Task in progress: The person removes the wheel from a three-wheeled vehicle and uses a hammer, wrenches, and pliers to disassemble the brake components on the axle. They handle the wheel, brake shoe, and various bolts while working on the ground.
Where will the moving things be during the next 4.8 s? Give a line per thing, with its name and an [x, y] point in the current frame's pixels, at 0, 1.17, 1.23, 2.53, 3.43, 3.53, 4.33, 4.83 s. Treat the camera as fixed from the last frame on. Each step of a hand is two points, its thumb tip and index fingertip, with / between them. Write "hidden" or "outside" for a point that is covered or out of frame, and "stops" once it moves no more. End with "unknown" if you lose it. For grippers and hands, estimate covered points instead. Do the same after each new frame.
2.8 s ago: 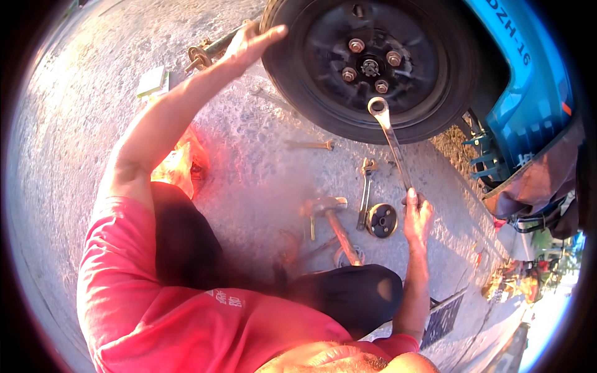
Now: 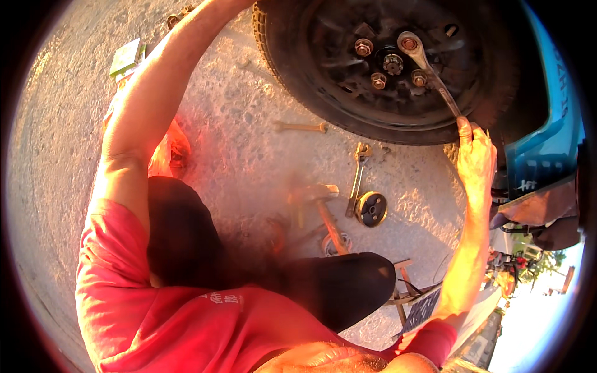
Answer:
black wheel with tire: [393, 63] [405, 77] [393, 61] [379, 55] [375, 53] [373, 53] [385, 58] [380, 53]
long ring wrench: [442, 90] [446, 119] stops
wooden-handled hammer: [325, 211] [325, 211] [325, 211] [461, 238] [495, 262] [509, 264] [497, 263] [412, 217]
right hand: [462, 117]/[466, 126] [424, 133]/[437, 122] [399, 160]/[409, 150] [458, 228]/[448, 229] [494, 243]/[485, 240] [508, 240]/[499, 235] [491, 234]/[485, 234] [403, 198]/[399, 203]

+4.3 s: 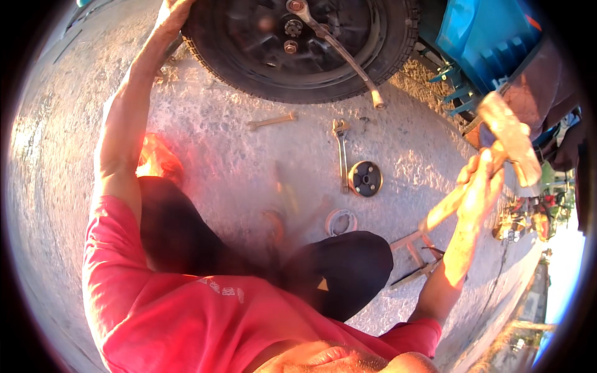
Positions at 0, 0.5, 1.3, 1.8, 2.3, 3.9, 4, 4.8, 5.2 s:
black wheel with tire: [293, 28] [296, 28] [307, 32] [302, 29] stops
wooden-handled hammer: [490, 163] [384, 158] [377, 157] [324, 201] [314, 201] stops
right hand: [482, 148]/[477, 154] [382, 151]/[381, 158] [371, 153]/[373, 159] [319, 202]/[321, 207] [365, 135]/[375, 129] [363, 103]/[364, 113] [363, 103]/[365, 112] [360, 92]/[361, 108] [372, 90]/[368, 106]

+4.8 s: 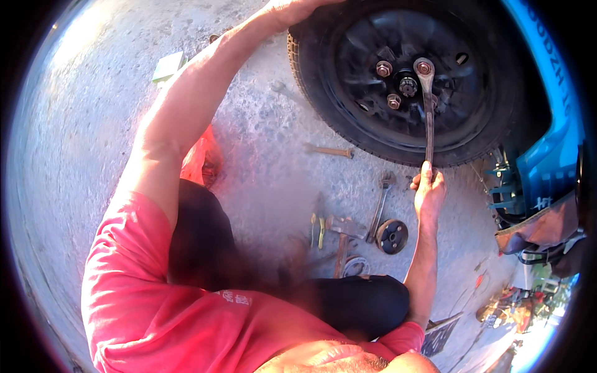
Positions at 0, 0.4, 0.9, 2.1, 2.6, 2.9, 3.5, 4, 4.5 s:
long ring wrench: [429, 125] [432, 124] [431, 124] [288, 231] stops
left hand: outside outside outside outside [325, 15]/[320, 2] [324, 8]/outside [318, 13]/[320, 2] outside [323, 4]/outside
right hand: [427, 163]/[420, 176] [438, 165]/[427, 177] [433, 168]/[421, 180] [482, 149]/[479, 138] [495, 143]/[490, 137] [485, 151]/[481, 143] [479, 142]/[481, 136] [458, 156]/[457, 145] [464, 145]/[466, 141]

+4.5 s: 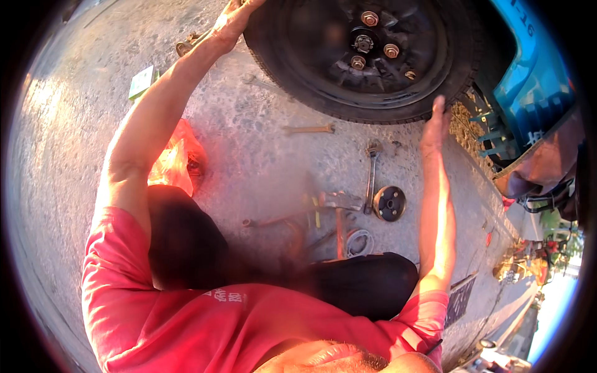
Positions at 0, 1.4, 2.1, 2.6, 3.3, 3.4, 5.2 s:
black wheel with tire: [364, 44] [347, 36] [310, 19] [384, 40] [338, 34] [349, 35] [284, 20]
right hand: [438, 93]/[441, 92] [441, 56]/[443, 56] [408, 52]/[418, 55] [429, 71]/[438, 76] [425, 95]/[435, 96] [423, 92]/[433, 94] [477, 138]/[472, 139]

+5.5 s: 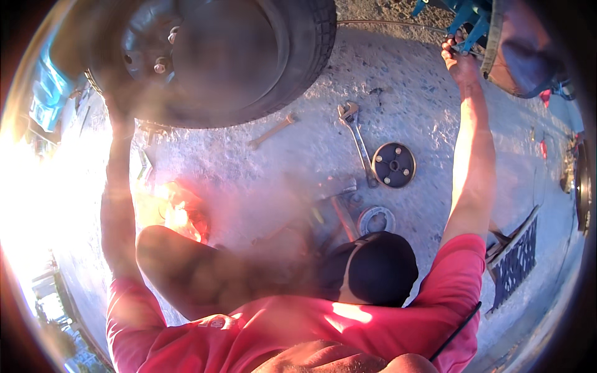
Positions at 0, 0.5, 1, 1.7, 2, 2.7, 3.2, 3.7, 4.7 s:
black wheel with tire: [182, 56] [220, 35] stops
left hand: [120, 91]/[122, 83] [333, 92]/[337, 59] [374, 22]/[376, 17] [370, 21]/[369, 14] [354, 19]/[348, 6] [360, 17]/[350, 9] [343, 26]/[345, 7] [349, 26]/[342, 8] [344, 13]/[333, 6]
right hand: [458, 34]/[452, 35] [440, 47]/[444, 37] [433, 39]/[438, 33] [441, 44]/[442, 36] [428, 35]/[427, 25] [440, 27]/[437, 31] [425, 26]/[425, 23] [425, 27]/[424, 24] [430, 21]/[423, 23]

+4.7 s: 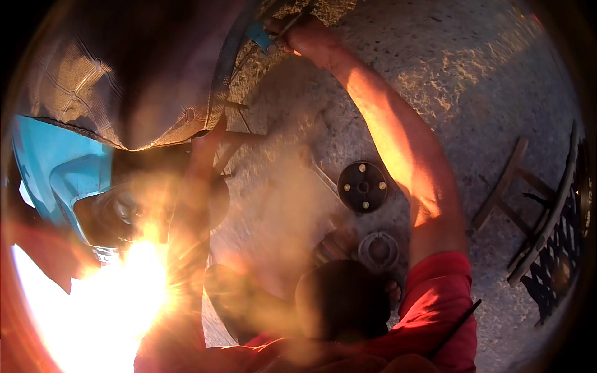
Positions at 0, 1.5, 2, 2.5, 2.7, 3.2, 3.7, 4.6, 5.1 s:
wooden-handled hammer: [337, 245] [337, 245] [337, 245] [336, 241] [329, 229] [339, 222] [330, 218] hidden hidden
yellow-handled pliers: hidden hidden [305, 253] [305, 253] [308, 252] [269, 250] [238, 278] [330, 216] [301, 230]
left hand: [217, 99]/[214, 95] [227, 96]/[219, 86] [242, 82]/[238, 76] [302, 241]/[303, 228] [303, 246]/[300, 238] [269, 250]/[269, 247] [244, 271]/[241, 266] [295, 219]/[305, 198] [266, 223]/[265, 205]
right hand: [268, 30]/[276, 32] [264, 32]/[273, 39] [343, 175]/[349, 180] [352, 249]/[345, 231] [344, 229]/[333, 215] [362, 230]/[345, 217] [363, 230]/[344, 216] [374, 231]/[384, 225] [311, 237]/[318, 246]

